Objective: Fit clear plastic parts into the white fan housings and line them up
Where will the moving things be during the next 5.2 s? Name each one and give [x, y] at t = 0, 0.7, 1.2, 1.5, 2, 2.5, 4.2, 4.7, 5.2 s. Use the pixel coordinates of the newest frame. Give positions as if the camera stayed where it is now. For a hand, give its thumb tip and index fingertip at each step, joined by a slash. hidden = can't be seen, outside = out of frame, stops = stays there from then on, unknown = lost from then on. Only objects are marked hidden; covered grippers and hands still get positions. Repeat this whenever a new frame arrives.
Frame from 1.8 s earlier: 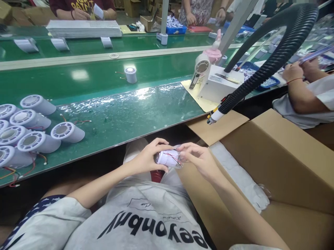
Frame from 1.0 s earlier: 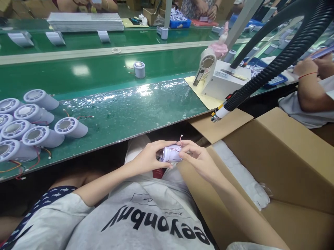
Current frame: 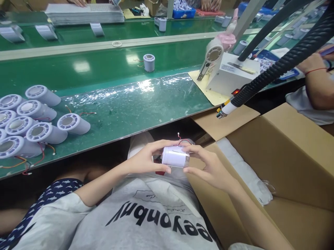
white fan housing with wires: [174, 157] [176, 159] [176, 159] [176, 161] [173, 157] [176, 158] [156, 60] stops
white fan housing with wires: [74, 124] [74, 124] [74, 124] [74, 124] [74, 124] [74, 124] [74, 124] [74, 124] [110, 124]
clear plastic shell: hidden hidden hidden hidden hidden hidden [264, 183] [240, 173] [198, 157]
left hand: [172, 173]/[181, 143] [172, 178]/[182, 145] [172, 178]/[183, 146] [171, 179]/[184, 149] [173, 171]/[180, 145] [173, 175]/[182, 143] unknown
right hand: [183, 169]/[181, 150] [187, 160]/[183, 150] [189, 151]/[183, 153] [189, 147]/[183, 159] [187, 148]/[179, 161] [184, 174]/[184, 148] [263, 176]/[264, 178] unknown

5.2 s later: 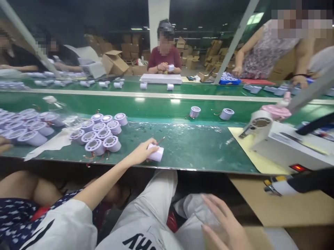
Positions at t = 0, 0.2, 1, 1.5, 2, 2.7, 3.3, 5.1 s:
white fan housing with wires: [155, 153] [181, 186] [208, 208] [210, 214] [212, 221] [213, 223] [215, 226] [213, 109]
clear plastic shell: [235, 235] [202, 200] [218, 214] [217, 222] [219, 226] [219, 229] [220, 231] hidden
left hand: [159, 149]/[157, 148] [186, 176]/[187, 180] [204, 226]/[214, 198] [205, 232]/[215, 198] [204, 243]/[221, 206] [202, 244]/[220, 208] [206, 238]/[220, 212] [214, 110]/[211, 107]

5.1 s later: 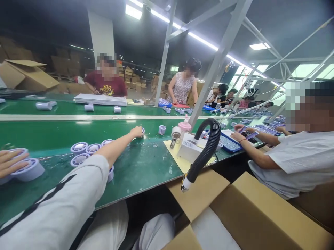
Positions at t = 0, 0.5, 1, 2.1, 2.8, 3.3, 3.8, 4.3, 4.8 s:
white fan housing with wires: [141, 131] [145, 154] stops
white fan housing with wires: [110, 174] [107, 175] [135, 187] [146, 243] outside outside outside outside outside
clear plastic shell: hidden hidden hidden [155, 245] outside outside outside outside outside
left hand: [148, 131]/[146, 128] [120, 155]/[114, 152] [129, 193]/[128, 181] outside/[154, 231] outside/[155, 229] outside/[155, 234] outside/[154, 240] outside/[153, 245] outside/[152, 248]

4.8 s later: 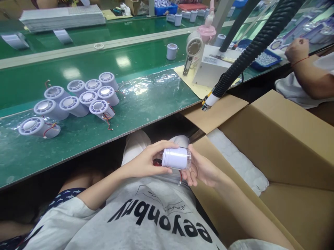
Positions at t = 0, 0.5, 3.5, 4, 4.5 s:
white fan housing with wires: [175, 158] [176, 157] [138, 57] stops
white fan housing with wires: hidden hidden [105, 112] [148, 137] [161, 147]
left hand: [173, 174]/[180, 147] [171, 173]/[179, 141] [103, 114]/[110, 116] [152, 123]/[156, 129] [166, 145]/[169, 142]
right hand: [186, 143]/[173, 164] [183, 168]/[179, 147] unknown

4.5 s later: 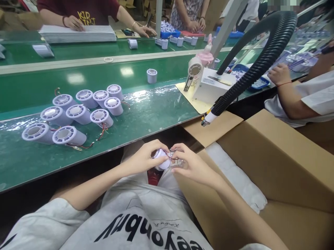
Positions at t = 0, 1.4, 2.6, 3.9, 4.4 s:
white fan housing with wires: [162, 160] [168, 166] [168, 170] [194, 134] [193, 162]
clear plastic shell: [176, 161] [176, 167] [175, 172] [197, 139] [199, 165]
left hand: [168, 158]/[170, 155] [166, 184]/[175, 151] [163, 189]/[176, 156] [198, 137]/[198, 127] [185, 177]/[197, 151]
right hand: [173, 168]/[172, 165] [177, 178]/[176, 157] [181, 167]/[177, 163] [201, 136]/[191, 136] [209, 152]/[193, 163]

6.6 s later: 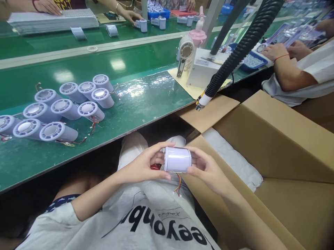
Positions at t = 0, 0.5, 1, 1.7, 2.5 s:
white fan housing with wires: [177, 160] [173, 154] [180, 132] [189, 120] [181, 147]
clear plastic shell: [180, 160] [176, 155] [182, 137] [191, 122] [182, 147]
left hand: [171, 181]/[176, 145] [171, 162]/[175, 138] [179, 128]/[177, 128] [187, 118]/[189, 111] [174, 162]/[179, 132]
right hand: [185, 169]/[180, 150] [175, 169]/[177, 143] [175, 141]/[184, 133] [185, 129]/[194, 120] [181, 162]/[183, 135]

